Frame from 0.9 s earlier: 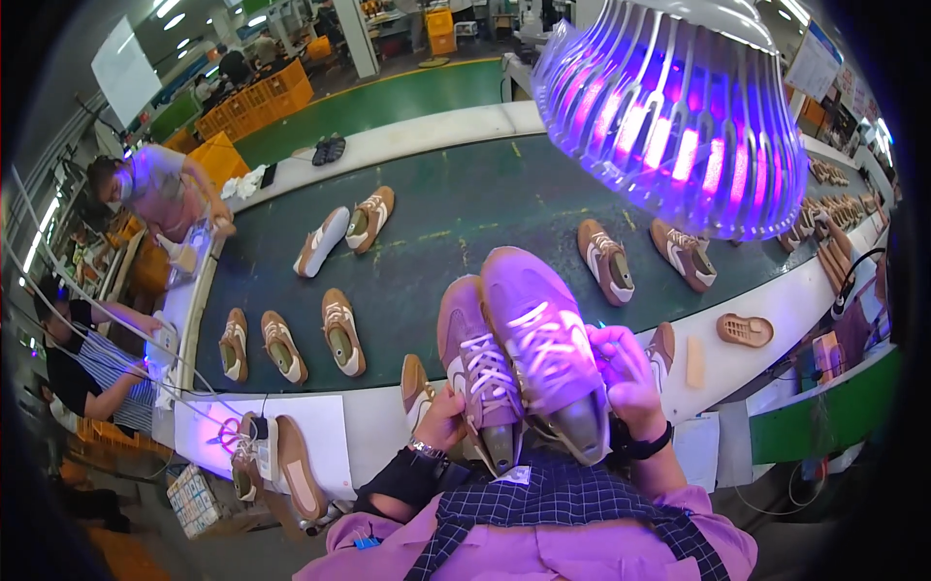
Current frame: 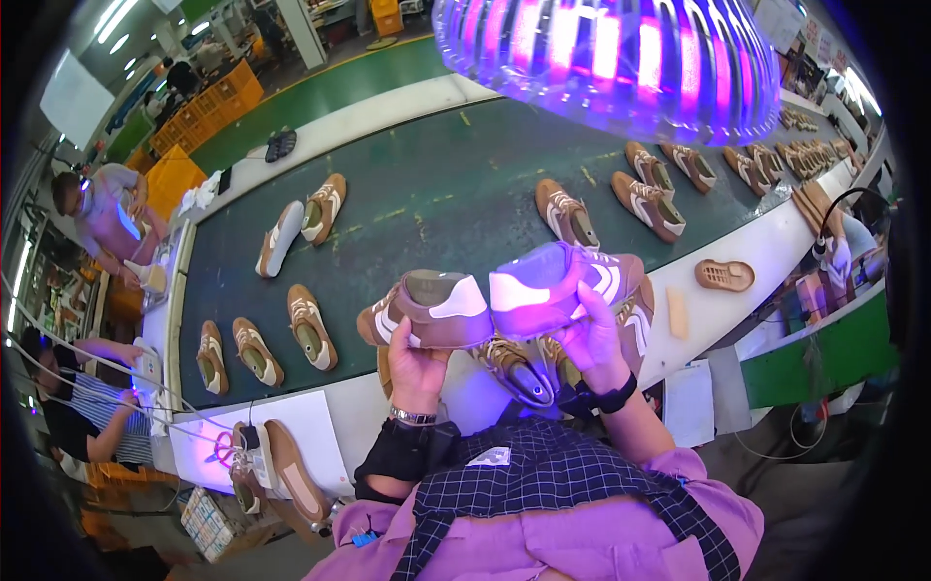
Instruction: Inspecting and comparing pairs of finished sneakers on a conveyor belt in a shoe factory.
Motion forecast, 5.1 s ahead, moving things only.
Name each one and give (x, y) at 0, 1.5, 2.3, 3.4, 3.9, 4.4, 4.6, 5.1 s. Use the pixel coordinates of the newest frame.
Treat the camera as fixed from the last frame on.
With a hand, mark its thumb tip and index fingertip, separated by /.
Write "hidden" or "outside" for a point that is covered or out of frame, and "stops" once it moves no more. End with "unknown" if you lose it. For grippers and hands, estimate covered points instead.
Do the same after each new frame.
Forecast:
brown and white sneaker: (429, 312) (434, 314) (434, 314) (353, 298) stops
brown and white sneaker: (560, 288) (572, 293) (572, 296) (534, 305) (371, 206) (345, 219) stops
brown and white sneaker: (388, 372) (388, 372) (388, 372) (388, 372) (388, 372) (388, 372) (388, 372) (418, 403)
brown and white sneaker: (515, 372) (515, 372) (515, 372) (515, 372) (515, 372) (515, 372) (515, 372) (512, 349)
left hand: (405, 319)/(416, 300) (418, 319)/(425, 304) (421, 320)/(425, 305) (360, 320)/(353, 320) (371, 333)/(348, 329) (361, 325)/(341, 325) (371, 330)/(346, 334) (423, 386)/(418, 382)
right hand: (588, 284)/(566, 271) (587, 294)/(565, 287) (584, 299)/(568, 289) (567, 292)/(525, 306) (385, 192)/(370, 207) (508, 287)/(507, 292) (544, 353)/(544, 338) (521, 379)/(534, 349)

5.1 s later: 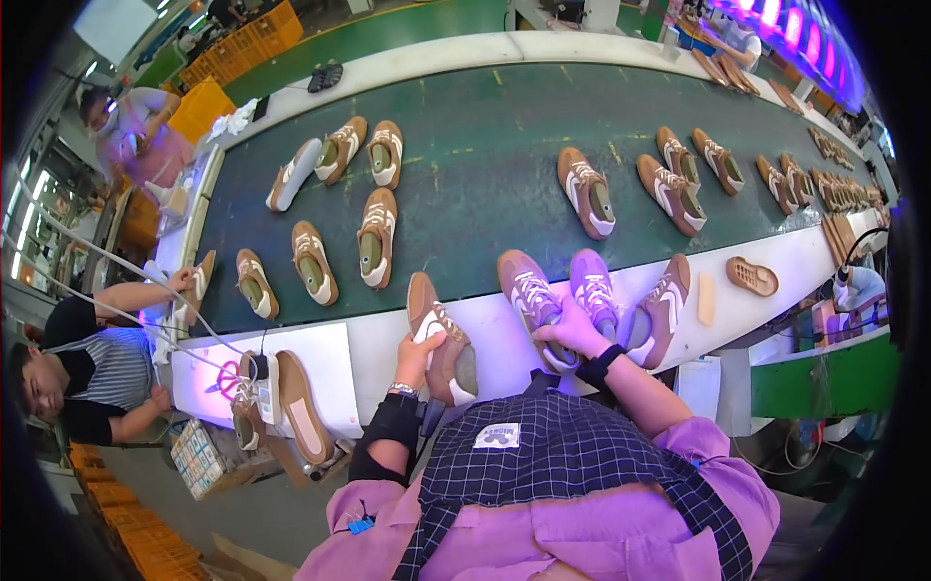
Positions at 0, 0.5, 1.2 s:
brown and white sneaker: (441, 341) (534, 266) (585, 273)
brown and white sneaker: (535, 306) (570, 272) (613, 299)
left hand: (441, 331)/(436, 327) (476, 298)/(498, 272) (485, 307)/(524, 276)
right hand: (541, 337)/(558, 310) (599, 310)/(583, 264) (659, 292)/(602, 262)

